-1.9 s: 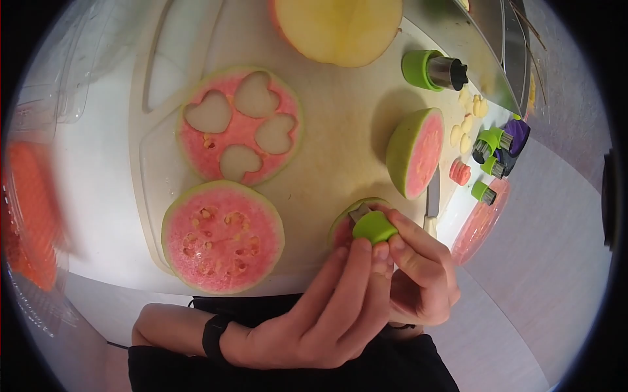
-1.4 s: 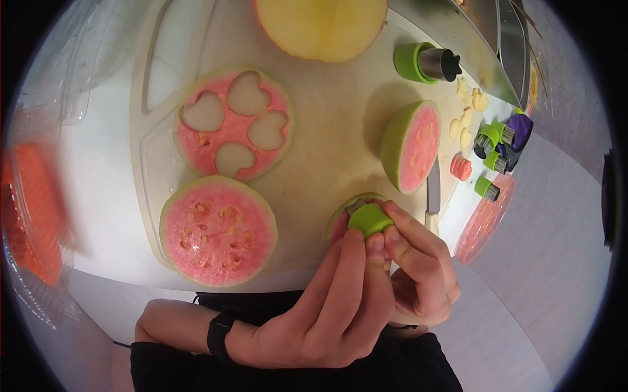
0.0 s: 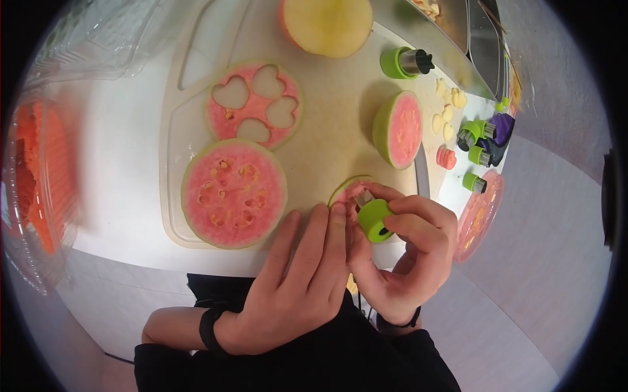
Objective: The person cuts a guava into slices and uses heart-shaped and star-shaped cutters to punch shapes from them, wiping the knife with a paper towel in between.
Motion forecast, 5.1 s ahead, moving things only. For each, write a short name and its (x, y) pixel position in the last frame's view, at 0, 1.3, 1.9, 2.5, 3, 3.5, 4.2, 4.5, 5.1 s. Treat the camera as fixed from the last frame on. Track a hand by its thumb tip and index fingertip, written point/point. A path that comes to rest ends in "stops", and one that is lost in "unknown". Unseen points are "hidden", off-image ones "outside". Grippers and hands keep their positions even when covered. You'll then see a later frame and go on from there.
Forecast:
green-handled star cutter: (374, 216) (402, 211) (388, 210) (386, 210) (384, 212) (384, 211) (385, 210) (386, 211) (383, 220)
left hand: (333, 249)/(331, 226) (341, 238)/(356, 201) (344, 247)/(350, 223) (341, 243)/(345, 224) (346, 241)/(341, 225) (346, 238)/(342, 225) (343, 238)/(343, 225) (343, 237)/(343, 224) (347, 245)/(345, 221)
right hand: (357, 224)/(390, 211) (384, 223)/(421, 197) (361, 222)/(404, 194) (356, 226)/(400, 194) (355, 230)/(400, 195) (357, 228)/(400, 195) (355, 230)/(401, 195) (351, 230)/(405, 203) (356, 235)/(400, 223)

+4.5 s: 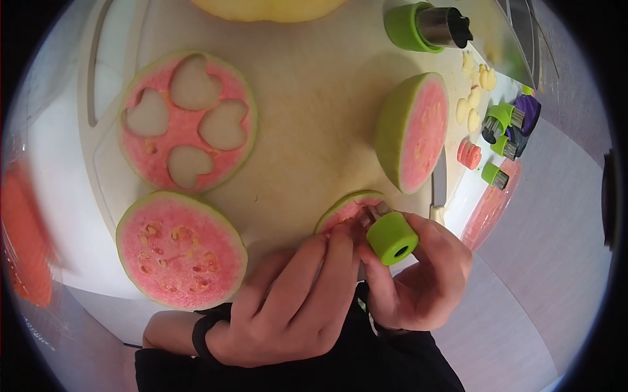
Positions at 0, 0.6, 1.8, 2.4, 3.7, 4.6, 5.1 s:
green-handled star cutter: (389, 234) (385, 241) (390, 239) (378, 251) (383, 226) (389, 222) (389, 221)
left hand: (335, 262)/(336, 245) (341, 266)/(338, 240) (345, 269)/(341, 241) (355, 269)/(339, 241) (329, 261)/(332, 243) (329, 257)/(336, 239) (368, 298)/(376, 278)
right hand: (346, 252)/(414, 231) (351, 257)/(406, 252) (368, 252)/(395, 251) (360, 246)/(393, 266) (363, 245)/(390, 239) (367, 235)/(394, 234) (373, 233)/(394, 232)

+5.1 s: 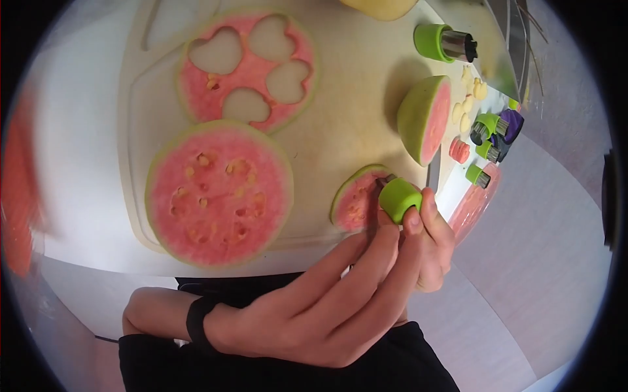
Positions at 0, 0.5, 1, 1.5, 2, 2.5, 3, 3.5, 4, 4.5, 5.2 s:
green-handled star cutter: (397, 197) (396, 194) (392, 191) (393, 192) (407, 189) (402, 186) (401, 191) (403, 199) (409, 214) (415, 210) (422, 227)
left hand: (382, 265)/(389, 245) (392, 268)/(386, 243) (393, 246)/(381, 223) (394, 241)/(392, 230) (403, 253)/(405, 210) (402, 232)/(398, 208) (381, 256)/(404, 211) (346, 279)/(384, 250) (329, 245)/(356, 215) (330, 244)/(359, 212) (340, 242)/(374, 211)
right hand: (378, 211)/(400, 209) (385, 210)/(402, 202) (372, 204)/(394, 200) (375, 210)/(405, 216) (402, 212)/(429, 189) (401, 206)/(426, 182) (392, 211)/(425, 187) (387, 202)/(426, 189) (390, 216)/(428, 200) (398, 217)/(429, 190) (420, 233)/(416, 206)

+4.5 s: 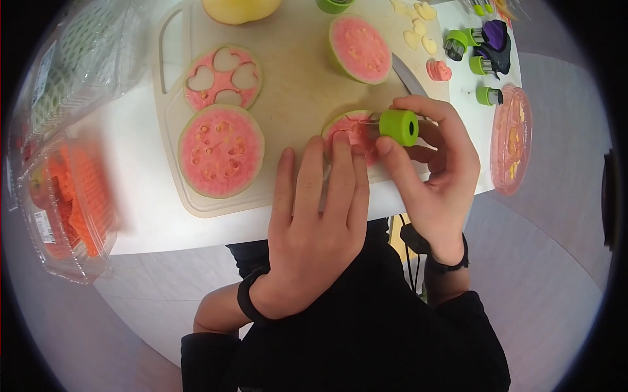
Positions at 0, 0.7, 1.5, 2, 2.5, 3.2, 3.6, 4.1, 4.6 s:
green-handled star cutter: (394, 126) (423, 147) (417, 154) (418, 158) (419, 119) (380, 130) (377, 126) stops
thin pink guava slice: (353, 135) (362, 133) (377, 139) (381, 142) (362, 140) (343, 136) stops
left hand: (346, 195)/(349, 151) (350, 187)/(355, 141) (350, 145)/(362, 96) (356, 140)/(370, 108) (333, 173)/(345, 131) (340, 197)/(342, 152) (338, 199)/(339, 155) stops
right hand: (384, 140)/(396, 102) (425, 154)/(405, 129) (405, 158)/(403, 122) (399, 150)/(403, 135) (403, 123)/(397, 91) (378, 150)/(390, 107) (367, 145)/(387, 104) (362, 146)/(384, 102) (371, 145)/(386, 101)

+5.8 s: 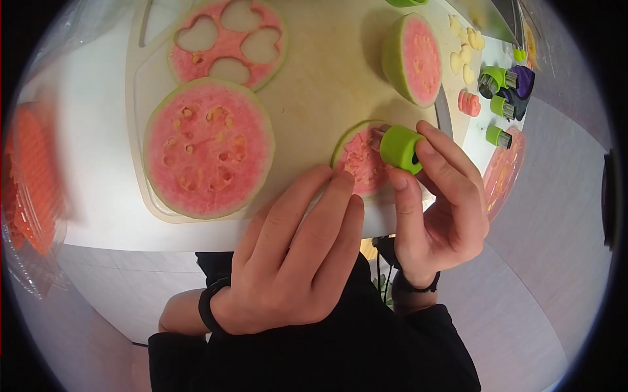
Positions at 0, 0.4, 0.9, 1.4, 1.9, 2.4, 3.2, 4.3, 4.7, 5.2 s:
green-handled star cutter: (397, 147) (397, 147) (395, 144) (406, 141) (406, 141) (401, 139) (401, 149) (434, 194) (436, 196) (442, 177)
thin pink guava slice: (364, 159) (364, 159) (364, 159) (364, 159) (364, 159) (364, 159) (364, 159) (379, 163) (393, 169) (372, 147)
left hand: (337, 224)/(345, 197) (336, 223)/(345, 193) (335, 219)/(345, 187) (363, 187)/(385, 163) (360, 210)/(395, 157) (358, 213)/(395, 156) (332, 218)/(363, 172) (373, 180)/(394, 134) (381, 172)/(412, 129) (340, 189)/(367, 157)
right hand: (389, 164)/(417, 143) (389, 166)/(417, 147) (387, 166)/(415, 147) (408, 159)/(423, 135) (408, 148)/(414, 124) (407, 144)/(415, 129) (399, 169)/(426, 130) (430, 205)/(447, 165) (432, 206)/(452, 167) (435, 191)/(457, 149)

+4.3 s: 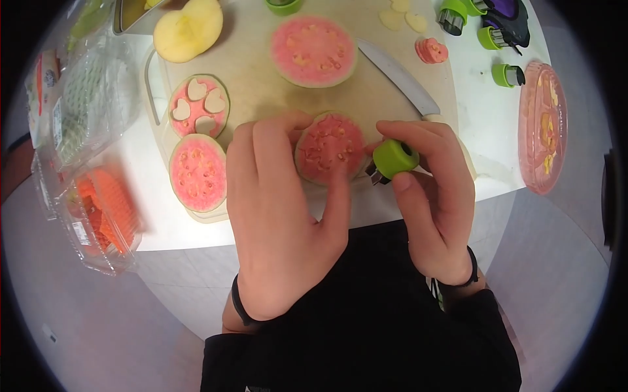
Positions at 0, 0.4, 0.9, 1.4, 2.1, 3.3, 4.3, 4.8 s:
green-handled star cutter: (391, 161) (401, 162) (396, 140) (334, 115) (330, 113) (322, 113) (316, 111) (310, 112)
thin pink guava slice: (330, 148) (339, 149) (323, 136) (312, 134) stops
left hand: (325, 164)/(307, 121) (309, 155)/(312, 110) (298, 179)/(291, 147) (323, 200)/(315, 154) (313, 190)/(311, 158) (313, 189)/(310, 160) (352, 170)/(347, 155) (353, 175)/(342, 150)
right hand: (402, 174)/(387, 125) (408, 175)/(400, 124) (399, 157)/(398, 104) (357, 137)/(340, 93) (340, 132)/(338, 102) (329, 134)/(327, 104) (360, 131)/(360, 87) (342, 127)/(345, 85)

